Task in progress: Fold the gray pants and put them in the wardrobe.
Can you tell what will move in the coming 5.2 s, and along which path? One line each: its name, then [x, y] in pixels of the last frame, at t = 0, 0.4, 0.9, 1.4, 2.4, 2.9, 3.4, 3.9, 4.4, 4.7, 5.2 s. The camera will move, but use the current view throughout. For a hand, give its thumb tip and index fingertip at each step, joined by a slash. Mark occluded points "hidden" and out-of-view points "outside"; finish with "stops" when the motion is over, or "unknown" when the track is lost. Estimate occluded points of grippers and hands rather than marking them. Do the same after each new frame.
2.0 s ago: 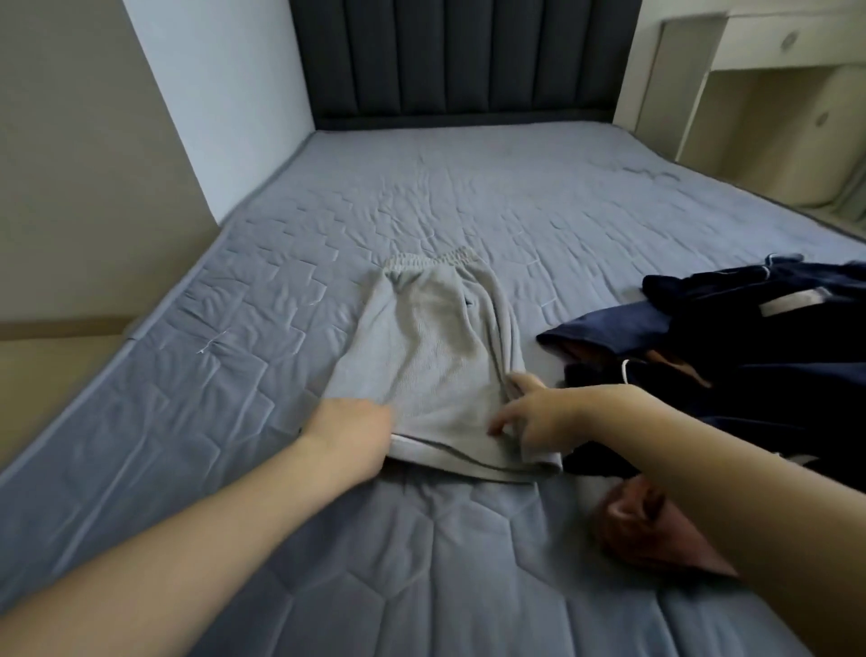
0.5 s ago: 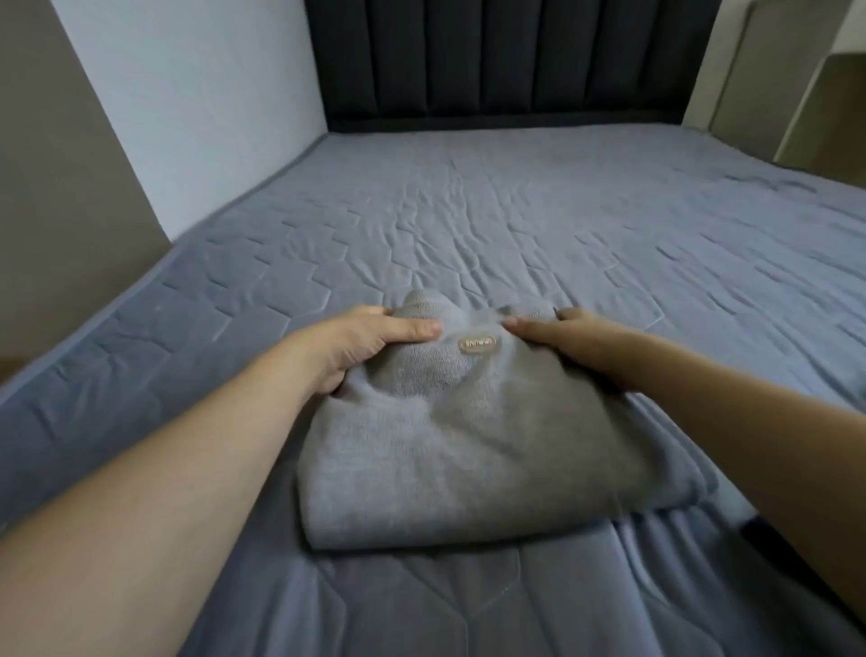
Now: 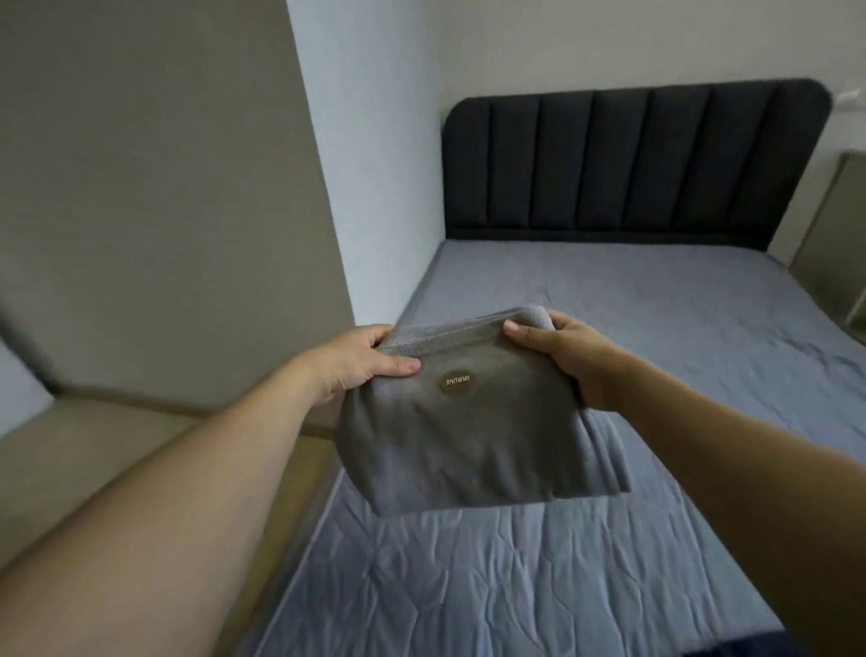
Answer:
gray pants: [476, 420] hidden hidden hidden outside outside outside outside outside outside outside

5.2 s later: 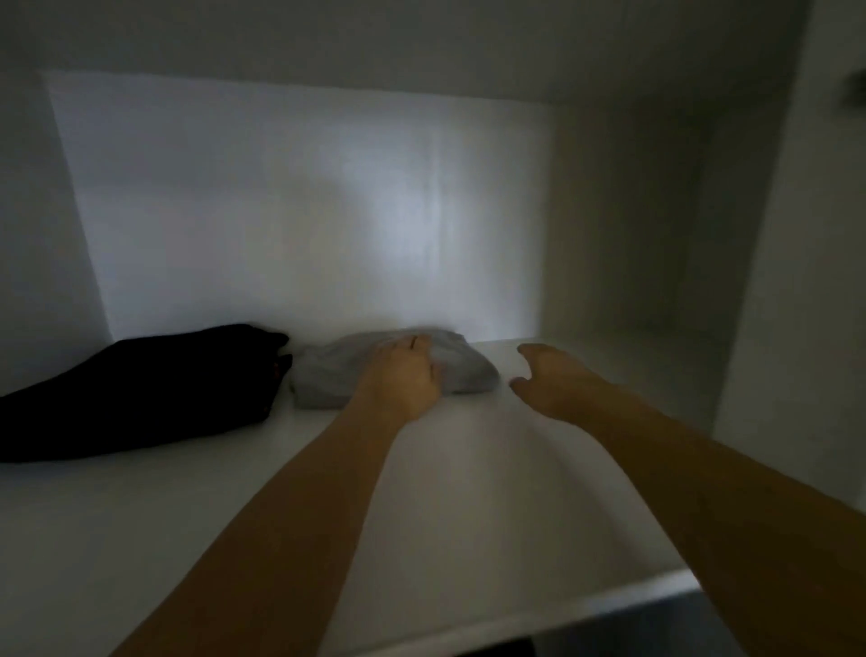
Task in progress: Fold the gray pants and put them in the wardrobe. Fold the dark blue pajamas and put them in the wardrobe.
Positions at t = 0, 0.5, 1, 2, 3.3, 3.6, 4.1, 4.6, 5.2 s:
left hand: [433, 361]/[420, 329] [775, 525]/[749, 442] unknown
right hand: [509, 377]/[521, 344] outside unknown

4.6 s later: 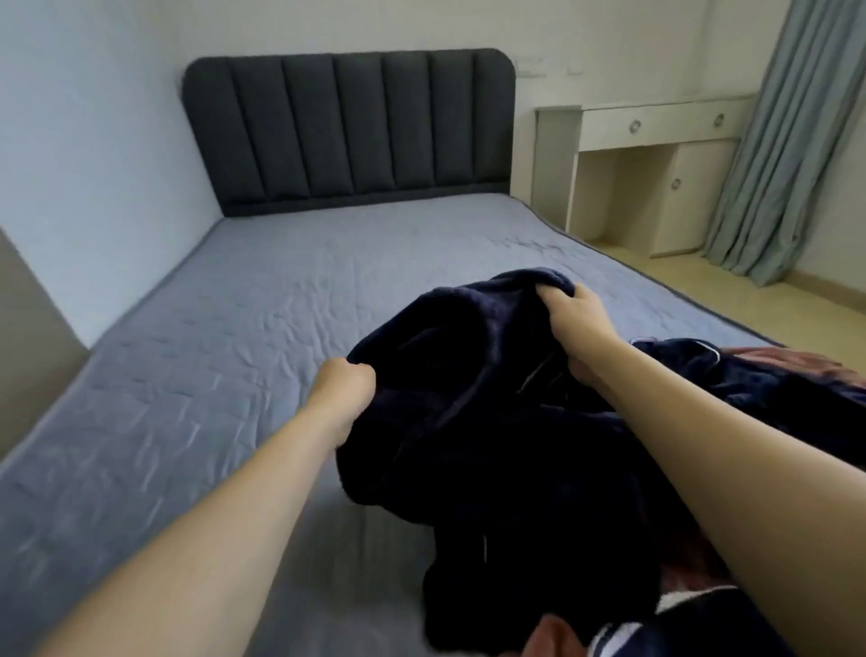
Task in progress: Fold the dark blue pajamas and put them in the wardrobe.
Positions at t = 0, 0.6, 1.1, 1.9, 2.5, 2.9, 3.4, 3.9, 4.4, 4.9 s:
dark blue velvet pajama top: [507, 427] [248, 521] [226, 497] [238, 496] [166, 558] [186, 597] [192, 592] [180, 622] [182, 643] [172, 607]
left hand: [361, 375]/[361, 374] [114, 543]/[101, 528] [13, 488]/[31, 474] [95, 557]/[102, 569] outside/[216, 652] outside outside/[195, 643] outside outside outside
right hand: [538, 283]/[526, 287] [200, 382]/[207, 384] [242, 394]/[237, 387] [307, 441]/[340, 422] [316, 497]/[337, 503] [393, 460]/[415, 420] [468, 481]/[478, 460] [420, 587]/[396, 539] [327, 578]/[338, 560] [58, 581]/[93, 534]

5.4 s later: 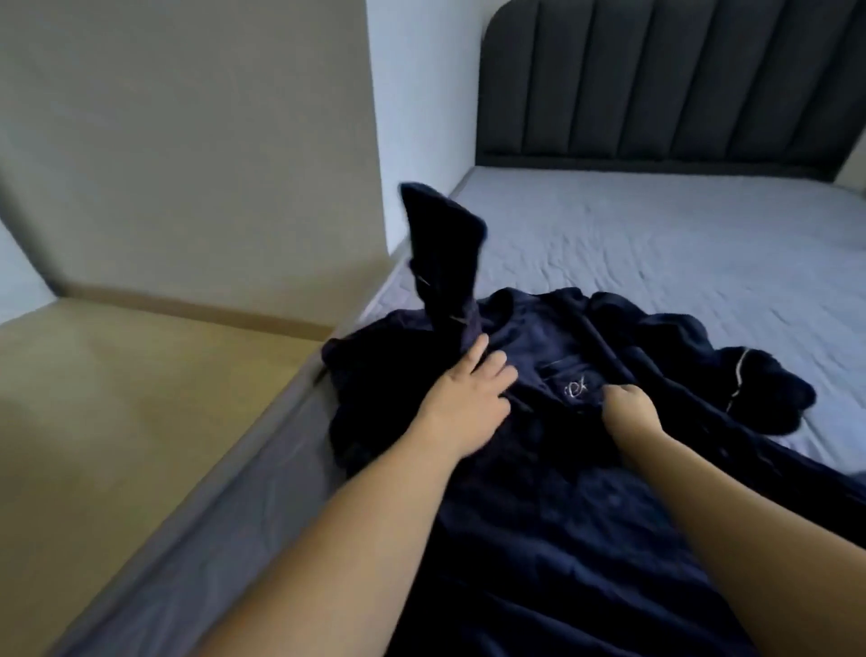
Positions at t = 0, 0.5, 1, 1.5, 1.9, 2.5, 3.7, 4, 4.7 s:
dark blue velvet pajama top: [541, 474] [519, 440] [545, 445] [546, 435] [524, 434] [492, 439] hidden hidden [477, 375]
left hand: [494, 407]/[500, 401] [428, 363]/[405, 355] [595, 377]/[566, 344] [584, 361]/[573, 348] [427, 300]/[441, 337] [465, 349]/[455, 324] unknown
right hand: [602, 393]/[588, 399] [598, 332]/[591, 324] [717, 343]/[759, 357] [801, 274]/[819, 283] [539, 341]/[533, 286] [604, 346]/[600, 333] unknown

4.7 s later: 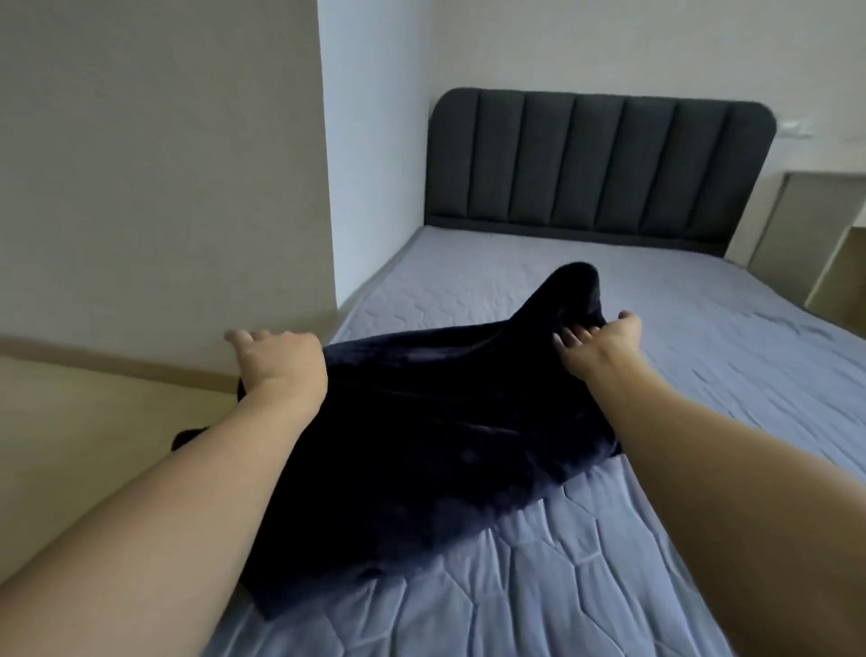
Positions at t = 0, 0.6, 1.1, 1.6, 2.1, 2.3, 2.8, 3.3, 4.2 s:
dark blue velvet pajama top: [426, 440] [424, 445] [421, 454] [470, 584] [481, 564] [487, 630] [487, 507] [488, 506] [483, 521]
left hand: [284, 367]/[289, 358] [349, 383]/[314, 383] [339, 410]/[344, 421] outside/[385, 628] [375, 634]/[380, 635] outside [420, 401]/[423, 392] [468, 391]/[452, 414] [453, 407]/[440, 421]
right hand: [612, 309]/[580, 308] [500, 380]/[526, 373] [441, 484]/[491, 492] [558, 594]/[552, 524] outside/[488, 651] outside [578, 428]/[572, 413] [539, 421]/[537, 430] [535, 430]/[538, 434]

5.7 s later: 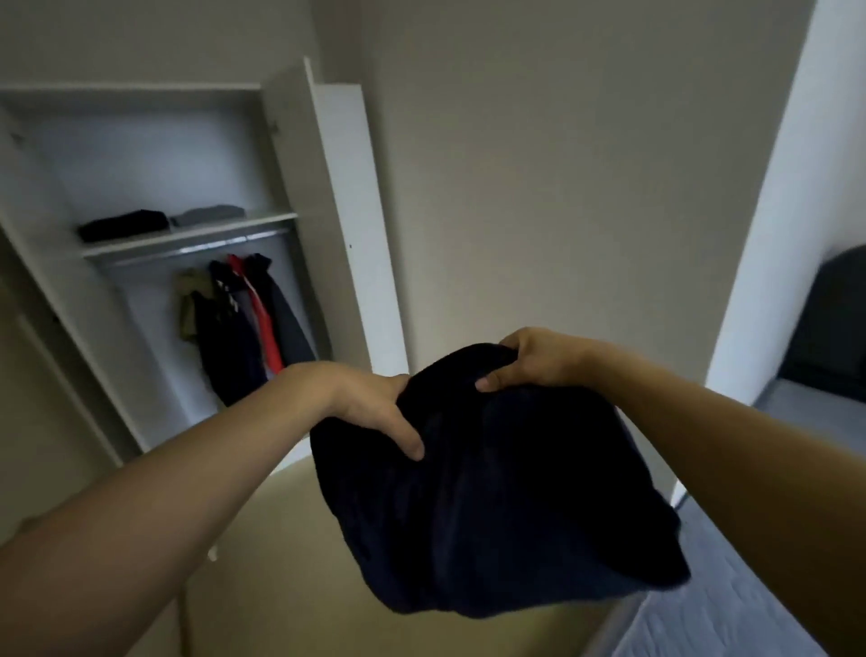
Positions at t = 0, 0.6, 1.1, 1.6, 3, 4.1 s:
dark blue velvet pajama top: [501, 488] [268, 293] [185, 232] [146, 185] [147, 249] [147, 205]
left hand: [426, 456]/[435, 406] [233, 269]/[232, 273] [154, 214]/[152, 217] [112, 159]/[107, 158] [118, 222]/[113, 228] [249, 180]/[252, 176]
right hand: [475, 388]/[488, 382] [278, 260]/[284, 256] [195, 204]/[197, 199] [152, 156]/[158, 153] [157, 219]/[161, 220] [274, 194]/[284, 180]

